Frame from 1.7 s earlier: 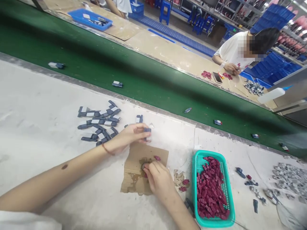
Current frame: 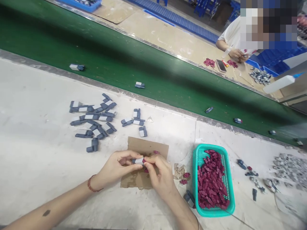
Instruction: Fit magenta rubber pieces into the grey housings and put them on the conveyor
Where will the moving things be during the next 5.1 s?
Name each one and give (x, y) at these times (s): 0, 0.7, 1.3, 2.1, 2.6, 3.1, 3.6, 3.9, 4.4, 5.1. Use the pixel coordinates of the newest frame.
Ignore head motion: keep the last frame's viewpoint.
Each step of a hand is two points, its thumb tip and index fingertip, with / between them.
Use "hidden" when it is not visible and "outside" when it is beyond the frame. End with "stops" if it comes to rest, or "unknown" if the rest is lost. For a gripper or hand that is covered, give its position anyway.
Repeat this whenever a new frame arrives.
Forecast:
grey housing: (138, 161) (167, 117) (237, 120) stops
grey housing: (140, 85) (140, 85) (163, 93) (128, 151) (131, 152) (131, 151) (134, 159) (135, 162) (163, 149) (192, 106)
grey housing: (77, 67) (77, 67) (77, 67) (77, 67) (77, 67) (77, 67) (77, 67) (77, 67) (77, 67) (165, 98)
magenta rubber piece: (144, 160) (173, 117) (241, 120) stops
magenta rubber piece: hidden hidden (213, 176) (137, 163) (140, 161) (143, 159) (139, 158) (139, 160) (168, 149) (196, 104)
left hand: (143, 166)/(139, 160) (170, 119)/(169, 115) (161, 95)/(164, 94) (139, 147)/(143, 139) (138, 155)/(138, 147) (141, 156)/(138, 149) (143, 163)/(147, 158) (142, 164)/(148, 160) (158, 148)/(161, 143) (166, 101)/(169, 99)
right hand: (147, 162)/(141, 164) (205, 173)/(197, 169) (209, 173)/(208, 168) (146, 159)/(145, 169) (147, 160)/(143, 169) (149, 157)/(151, 167) (150, 154)/(150, 163) (146, 158)/(145, 166) (199, 166)/(193, 163) (201, 167)/(200, 171)

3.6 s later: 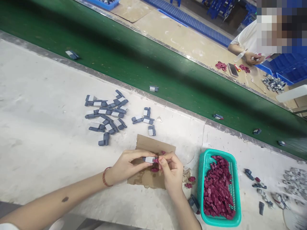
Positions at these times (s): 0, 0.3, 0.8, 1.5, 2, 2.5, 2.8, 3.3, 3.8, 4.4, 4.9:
grey housing: (149, 159) (150, 162) (180, 152) (209, 111) stops
grey housing: (154, 89) (154, 89) (154, 89) (178, 100) (174, 125) (152, 162) (144, 155) (140, 141) (145, 144) (148, 153) (147, 158)
magenta rubber piece: (156, 160) (155, 162) (185, 153) (212, 110) stops
magenta rubber piece: hidden hidden hidden hidden (200, 174) (168, 161) (170, 157) (157, 162) (154, 160) (162, 159) (154, 161)
left hand: (151, 163)/(156, 158) (150, 164)/(157, 161) (168, 150)/(171, 144) (176, 102)/(179, 101) (175, 124)/(172, 124) (171, 166)/(165, 168) (160, 158)/(158, 157) (145, 144)/(147, 143) (147, 149)/(151, 142) (147, 151)/(155, 152) (150, 152)/(157, 158)
right hand: (161, 156)/(159, 164) (156, 159)/(153, 166) (207, 172)/(201, 168) (209, 173)/(207, 177) (215, 173)/(206, 174) (166, 160)/(165, 163) (170, 157)/(163, 156) (152, 158)/(150, 165) (150, 158)/(147, 168) (161, 149)/(158, 152) (153, 153)/(149, 157)

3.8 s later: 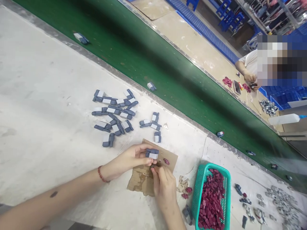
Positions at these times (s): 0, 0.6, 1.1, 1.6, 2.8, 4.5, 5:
grey housing: (152, 154) (159, 161) (159, 164) (188, 170) (255, 156) stops
grey housing: (152, 86) (152, 86) (152, 86) (152, 86) (173, 148) (157, 170) (175, 178)
magenta rubber piece: (153, 166) (160, 167) (152, 169) (158, 163) (224, 135) stops
magenta rubber piece: hidden hidden hidden hidden (171, 178) (163, 171) (184, 182)
left hand: (157, 162)/(158, 152) (156, 163)/(162, 163) (160, 166)/(164, 171) (173, 171)/(176, 163) (171, 148)/(170, 140) (158, 167)/(145, 177) (164, 176)/(163, 177)
right hand: (156, 169)/(151, 178) (171, 164)/(167, 166) (162, 166)/(157, 170) (207, 184)/(201, 181) (163, 176)/(157, 174) (159, 171)/(154, 171) (184, 186)/(177, 178)

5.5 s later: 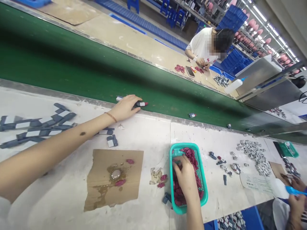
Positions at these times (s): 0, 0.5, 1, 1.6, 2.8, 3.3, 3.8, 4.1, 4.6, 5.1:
grey housing: (140, 104) (189, 114) stops
grey housing: (119, 98) (131, 101) (128, 137) (108, 158) (86, 174) (79, 175) (95, 185) (124, 140) (132, 106) (132, 106)
magenta rubber piece: (146, 103) (190, 111) stops
magenta rubber piece: hidden (173, 163) (128, 159) (80, 167) (47, 167) (32, 167) (79, 177) (129, 138) (137, 107) (137, 107)
magenta rubber piece: hidden hidden hidden hidden hidden hidden hidden hidden (177, 157) (136, 166)
left hand: (140, 107)/(142, 102) (130, 102)/(131, 102) (119, 139)/(120, 141) (99, 162)/(104, 153) (97, 161)/(99, 177) (101, 164)/(96, 180) (107, 180)/(106, 195) (131, 142)/(133, 142) (107, 97)/(112, 89) (75, 81)/(80, 82)
right hand: (175, 162)/(172, 162) (179, 161)/(177, 156) (148, 160)/(148, 156) (122, 168)/(118, 166) (113, 170)/(107, 170) (105, 173)/(96, 173) (108, 187)/(106, 187) (177, 159)/(174, 155) (178, 158)/(175, 156) (142, 162)/(140, 168)

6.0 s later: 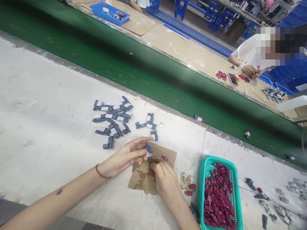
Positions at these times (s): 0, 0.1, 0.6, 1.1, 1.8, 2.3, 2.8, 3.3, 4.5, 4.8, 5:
grey housing: (148, 149) (149, 151) (149, 167) (149, 168) (152, 174) (180, 130) (249, 142) stops
grey housing: (154, 135) (154, 135) (154, 135) (154, 135) (154, 135) (154, 135) (154, 135) (153, 137) (150, 148) (147, 154) (151, 159)
magenta rubber piece: (152, 166) (152, 167) (160, 169) (154, 169) (160, 175) (180, 128) (193, 113) stops
magenta rubber piece: hidden hidden hidden hidden hidden hidden (212, 176) (170, 174) (153, 167) (164, 166) (165, 164)
left hand: (151, 153)/(153, 141) (151, 155)/(153, 145) (152, 160)/(151, 168) (152, 159)/(147, 177) (152, 172)/(146, 182) (173, 128)/(174, 124) (162, 130)/(167, 126) (152, 140)/(154, 141) (153, 148)/(153, 147) (153, 150)/(153, 149) (155, 161)/(155, 161)
right hand: (157, 169)/(151, 172) (157, 168)/(151, 173) (165, 168)/(161, 169) (159, 169)/(153, 171) (155, 175)/(149, 180) (212, 173)/(204, 169) (211, 177)/(208, 171) (171, 174)/(170, 174) (156, 168)/(150, 171) (165, 165)/(165, 164) (166, 165)/(166, 163)

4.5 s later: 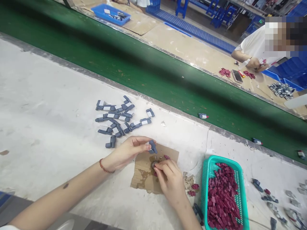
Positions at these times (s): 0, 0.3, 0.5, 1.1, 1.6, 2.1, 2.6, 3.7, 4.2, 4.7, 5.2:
grey housing: (152, 147) (149, 153) (152, 159) (152, 168) (152, 172) (167, 122) (175, 104) stops
grey housing: (150, 112) (150, 112) (150, 112) (150, 112) (150, 112) hidden hidden (150, 149) (150, 157) (148, 162) (150, 169)
magenta rubber piece: (155, 166) (166, 165) (167, 164) (159, 169) (159, 174) (174, 123) (180, 103) stops
magenta rubber piece: hidden hidden hidden hidden hidden hidden (223, 175) hidden hidden (162, 166) (156, 170)
left hand: (155, 147)/(155, 146) (155, 149)/(154, 148) (156, 160)/(156, 161) (157, 172)/(158, 172) (156, 176)/(155, 178) (172, 125)/(168, 122) (163, 108)/(163, 100) (153, 155)/(160, 149) (152, 160)/(152, 158) (151, 165)/(153, 160) (150, 167)/(150, 176)
right hand: (158, 168)/(152, 170) (167, 164)/(167, 163) (168, 164)/(168, 162) (161, 170)/(160, 170) (159, 174)/(154, 175) (220, 177)/(216, 175) (224, 178)/(219, 173) (161, 169)/(152, 172) (159, 169)/(152, 174) (164, 167)/(162, 166) (158, 170)/(156, 170)

